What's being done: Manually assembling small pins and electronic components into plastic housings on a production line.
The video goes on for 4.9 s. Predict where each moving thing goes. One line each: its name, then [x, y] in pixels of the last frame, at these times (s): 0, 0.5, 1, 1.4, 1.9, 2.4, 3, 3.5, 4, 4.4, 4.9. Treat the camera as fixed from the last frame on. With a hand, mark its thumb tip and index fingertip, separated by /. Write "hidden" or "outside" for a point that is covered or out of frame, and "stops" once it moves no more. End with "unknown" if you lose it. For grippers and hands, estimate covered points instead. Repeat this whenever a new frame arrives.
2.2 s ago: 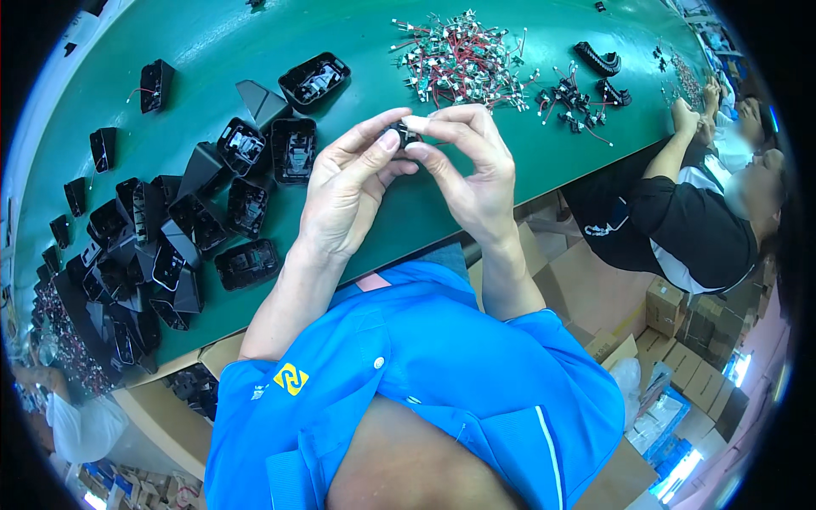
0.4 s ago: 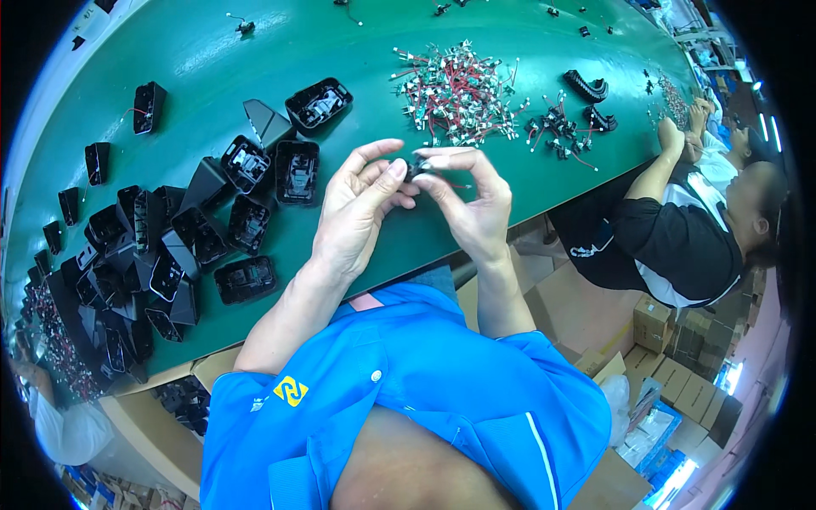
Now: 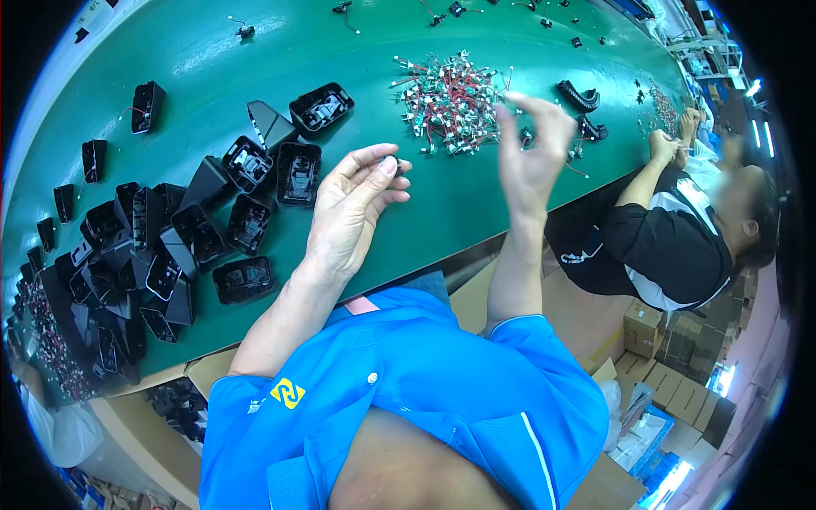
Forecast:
small component with red wire: hidden hidden [454, 118] [482, 125] [413, 148] [409, 160] hidden hidden hidden hidden hidden
small component with red wire: hidden hidden hidden hidden hidden hidden hidden [465, 140] [416, 161] [415, 166] [414, 168]
right hand: [494, 111]/[507, 97] [427, 153]/[437, 142] [455, 125]/[466, 123] [470, 136]/[475, 133] [410, 161]/[415, 155] [403, 187]/[413, 171] [475, 155]/[492, 143] [467, 151]/[473, 142] [422, 171]/[423, 160] [415, 175]/[418, 165] [414, 177]/[417, 168]

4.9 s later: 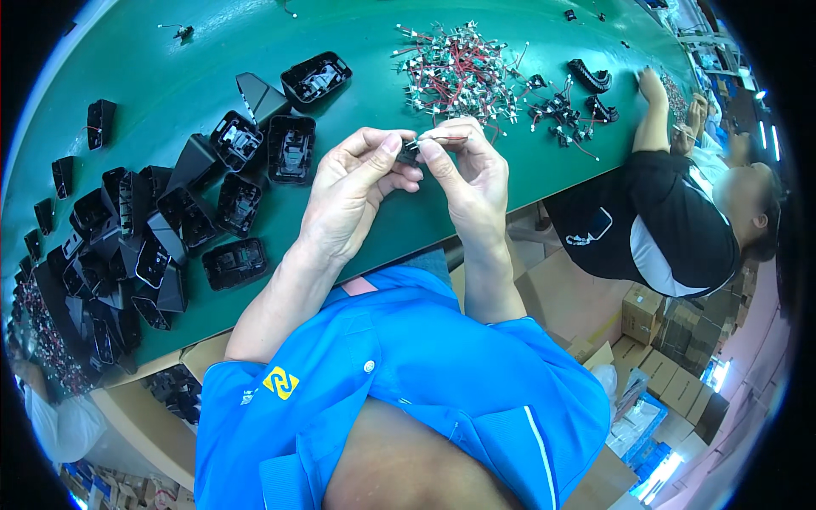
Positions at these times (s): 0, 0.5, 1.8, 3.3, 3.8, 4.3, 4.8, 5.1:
small black plastic holder: [408, 152] [402, 154] [402, 150] [397, 148] [396, 151] [384, 153] [393, 156] [393, 154]
small component with red wire: [417, 143] [411, 145] [412, 141] [413, 138] [407, 142] [395, 146] [403, 152] [404, 150]
left hand: [392, 142]/[407, 135] [384, 142]/[401, 139] [383, 137]/[394, 143] [380, 130]/[400, 134] [380, 133]/[397, 139] [370, 134]/[383, 143] [388, 139]/[396, 148] [389, 141]/[397, 149]
right hand: [417, 152]/[420, 142] [413, 155]/[417, 144] [412, 150]/[419, 148] [422, 142]/[422, 142] [407, 154]/[414, 144] [395, 160]/[398, 151] [405, 163]/[413, 159] [400, 166]/[407, 160]

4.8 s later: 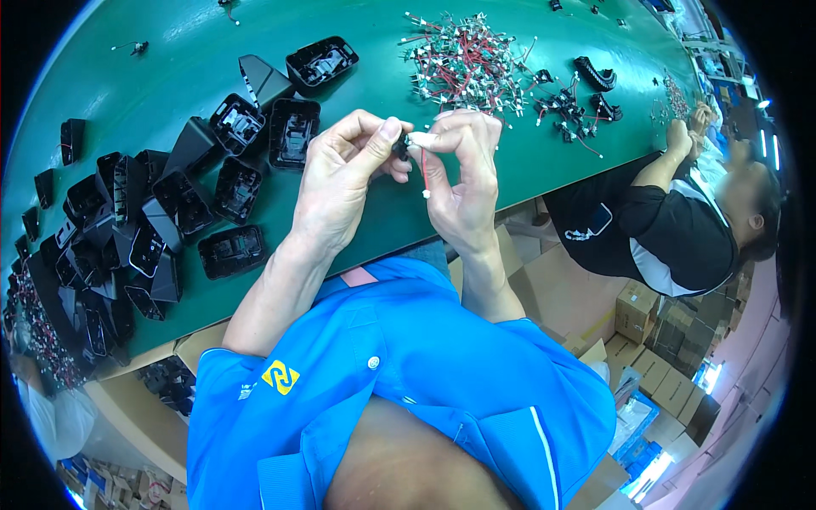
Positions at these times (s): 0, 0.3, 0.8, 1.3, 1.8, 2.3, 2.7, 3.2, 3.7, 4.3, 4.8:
small black plastic holder: [402, 144] [401, 142] [409, 147] [403, 141] [403, 138] [403, 138] [403, 137] [435, 137] hidden hidden hidden
small component with red wire: [412, 140] [412, 139] [421, 141] [434, 124] [518, 113] hidden hidden hidden hidden hidden hidden
small component with red wire: hidden hidden hidden hidden hidden [521, 98] [482, 62] [467, 45] [516, 52] [504, 69] [527, 78]
right hand: [413, 152]/[422, 148] [407, 155]/[415, 149] [417, 155]/[424, 150] [440, 132]/[443, 125] [514, 120]/[524, 108] [513, 113]/[520, 102] [482, 80]/[487, 62] [465, 55]/[473, 36] [500, 66]/[510, 48] [511, 89]/[519, 67] [532, 94]/[538, 75]

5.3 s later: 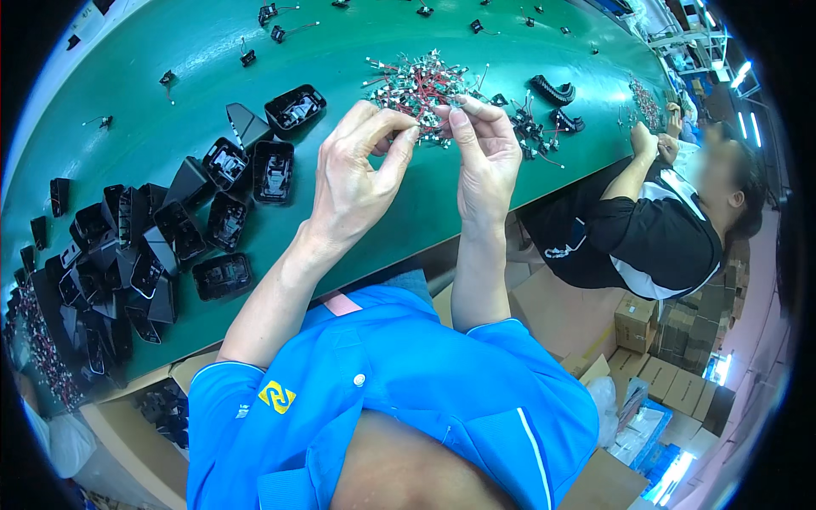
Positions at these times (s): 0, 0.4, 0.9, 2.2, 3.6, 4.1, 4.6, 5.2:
small component with red wire: [453, 105] [427, 119] [454, 116] [385, 143] hidden hidden hidden hidden
black module with red wire: hidden hidden hidden hidden hidden [165, 9] [245, 38] [69, 273]
left hand: [411, 139]/[413, 135] [403, 138]/[405, 132] [405, 112]/[399, 104] [369, 128]/[373, 134] unknown
right hand: [454, 116]/[463, 101] [427, 128]/[437, 107] [455, 126]/[462, 110] [385, 150]/[389, 139] unknown

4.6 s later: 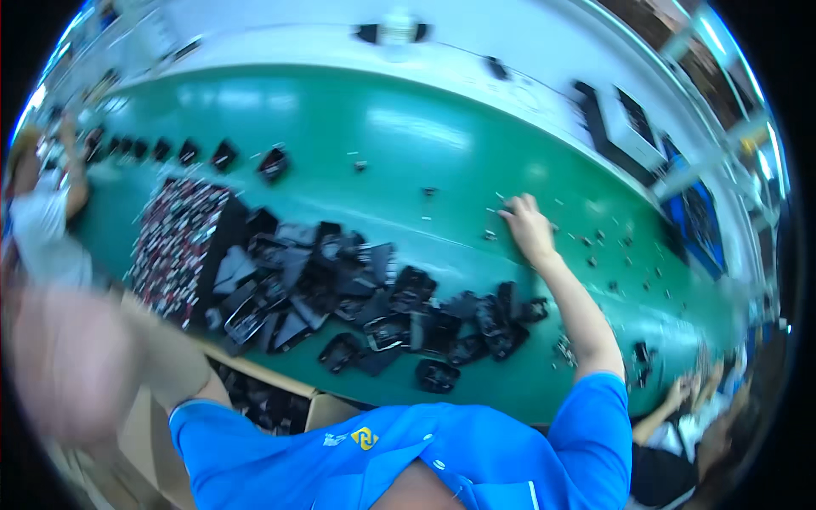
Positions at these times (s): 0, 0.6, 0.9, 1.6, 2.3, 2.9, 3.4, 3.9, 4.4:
black module with red wire: [509, 208] [292, 241] hidden hidden hidden hidden hidden hidden hidden
black module with red wire: [360, 164] [360, 164] [360, 164] [357, 169] [361, 181] [368, 165] [395, 203] [387, 215] [379, 245]
black plastic housing: hidden hidden [303, 231] [303, 231] [303, 196] [324, 216] [353, 223] [362, 216] [379, 236]
left hand: [37, 320]/[37, 247] [263, 214]/[292, 212] [124, 210]/[119, 193] [292, 225]/[298, 211] [303, 222]/[297, 193] [310, 214]/[329, 200] [344, 212]/[347, 184] [319, 207]/[334, 170] [348, 215]/[369, 208]
right hand: [505, 215]/[513, 206] [308, 229]/[292, 196] [433, 176]/[432, 161] [362, 168]/[359, 161] [361, 180]/[364, 176] [376, 171]/[377, 166] [402, 211]/[399, 197] [385, 223]/[391, 210] [381, 244]/[388, 236]

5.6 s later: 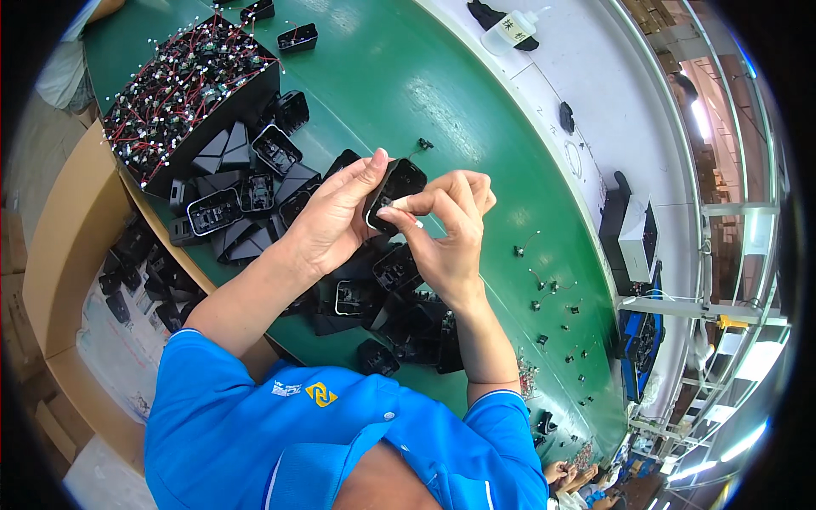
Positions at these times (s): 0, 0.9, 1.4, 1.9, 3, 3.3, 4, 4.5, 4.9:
black module with red wire: [425, 144] [425, 144] [425, 144] hidden [434, 134] [426, 172] [409, 170] [397, 179] [394, 174]
black plastic housing: [395, 195] [420, 185] [343, 63] [335, 64] [335, 45] stops
black plastic housing: [291, 110] [291, 110] [291, 110] [296, 105] [371, 131] [386, 151] [405, 156] stops
left hand: [376, 156]/[388, 171] [420, 217]/[412, 153] [323, 111]/[312, 82] [293, 121]/[300, 91] [364, 131]/[409, 118] [382, 144]/[411, 116] [378, 147]/[395, 109] [384, 154]/[403, 124] [382, 155]/[395, 126]
right hand: [385, 212]/[396, 210] [404, 201]/[417, 189] [324, 96]/[341, 73] [347, 82]/[357, 69] [454, 144]/[459, 134] [450, 191]/[459, 176] [417, 176]/[428, 174] [405, 174]/[419, 177] [401, 182]/[413, 178]

